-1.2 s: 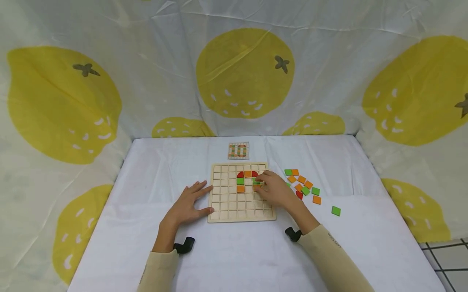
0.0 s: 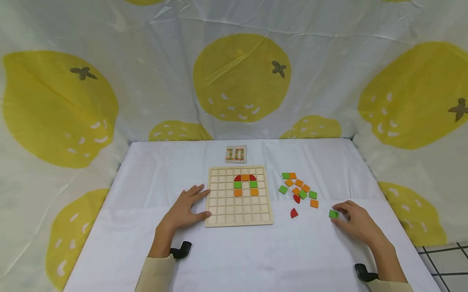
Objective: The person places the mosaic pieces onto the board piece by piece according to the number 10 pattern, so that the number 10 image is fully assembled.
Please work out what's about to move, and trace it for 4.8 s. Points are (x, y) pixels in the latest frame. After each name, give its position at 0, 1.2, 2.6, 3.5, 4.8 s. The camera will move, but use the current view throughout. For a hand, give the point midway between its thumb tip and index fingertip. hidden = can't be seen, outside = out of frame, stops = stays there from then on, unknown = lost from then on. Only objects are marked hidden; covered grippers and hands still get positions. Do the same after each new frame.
green square tile: (333, 214) (304, 195) (254, 202) stops
right hand: (328, 216) (303, 198) (249, 204) (284, 189) (307, 197)

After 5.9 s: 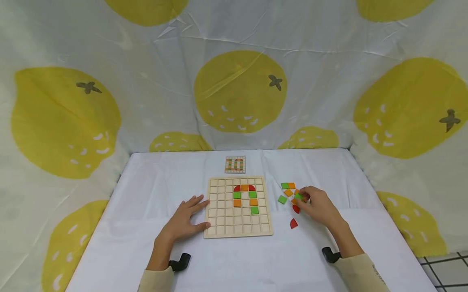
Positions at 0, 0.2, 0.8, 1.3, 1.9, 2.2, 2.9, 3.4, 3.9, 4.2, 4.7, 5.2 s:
green square tile: (298, 197) (285, 195) (255, 200) (239, 209) stops
red quarter-circle tile: (294, 224) (294, 224) (294, 224) (294, 224) (294, 224) (294, 224) (294, 224) (294, 224) (293, 223) (291, 223) (288, 220) (262, 214)
right hand: (292, 200) (280, 198) (250, 204) (234, 213) (231, 213) (232, 213) (238, 208) (279, 213) (290, 227) (287, 228) (284, 225) (256, 218)

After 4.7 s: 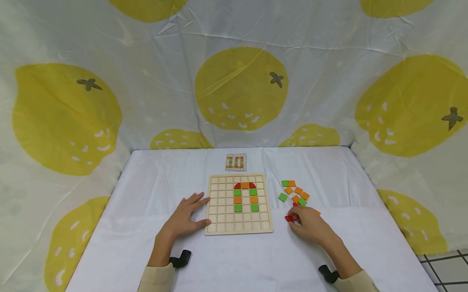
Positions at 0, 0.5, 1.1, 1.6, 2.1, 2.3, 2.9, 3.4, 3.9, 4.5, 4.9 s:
red quarter-circle tile: (289, 218) (263, 212) (240, 214) stops
orange square tile: (318, 213) (318, 213) (318, 213) (318, 213) (318, 213) (318, 213) (318, 213) (318, 213) (318, 213) (315, 215) (308, 208)
right hand: (284, 223) (257, 216) (235, 218) (235, 220) (235, 220) (235, 220) (255, 209) (286, 207) (307, 212) (311, 218) (303, 213)

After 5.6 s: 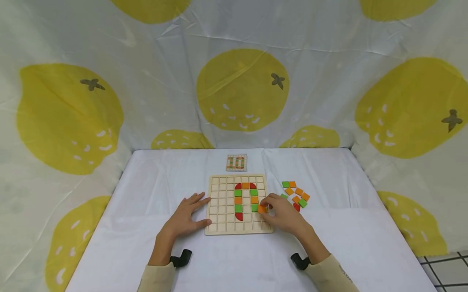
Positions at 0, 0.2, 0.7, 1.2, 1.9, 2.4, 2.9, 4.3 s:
orange square tile: (262, 209) (252, 212) (248, 216) stops
red quarter-circle tile: (297, 207) (297, 207) (297, 207) (297, 207) (297, 207) (299, 206) (301, 208) (259, 214)
right hand: (256, 212) (246, 215) (242, 219) (246, 216) (285, 206) (292, 210) (295, 211) (253, 218)

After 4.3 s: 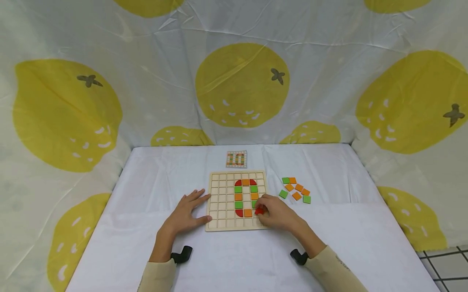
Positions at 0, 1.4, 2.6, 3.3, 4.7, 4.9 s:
orange square tile: (305, 192) (305, 192) (306, 192) (291, 186) (215, 183) (215, 183)
right hand: (253, 215) (271, 200) (301, 194) (286, 187) (208, 184) (208, 184)

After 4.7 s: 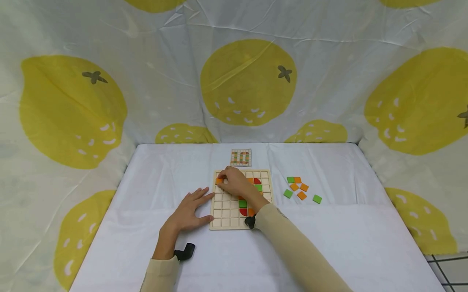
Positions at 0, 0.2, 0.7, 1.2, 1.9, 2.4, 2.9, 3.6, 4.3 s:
green square tile: (317, 199) (317, 199) (317, 199) (317, 199) (317, 199) (318, 197) (312, 196) (268, 177) (228, 180)
right hand: (213, 182) (212, 182) (218, 182) (247, 186) (304, 195) (313, 200) (308, 198) (262, 180) (221, 182)

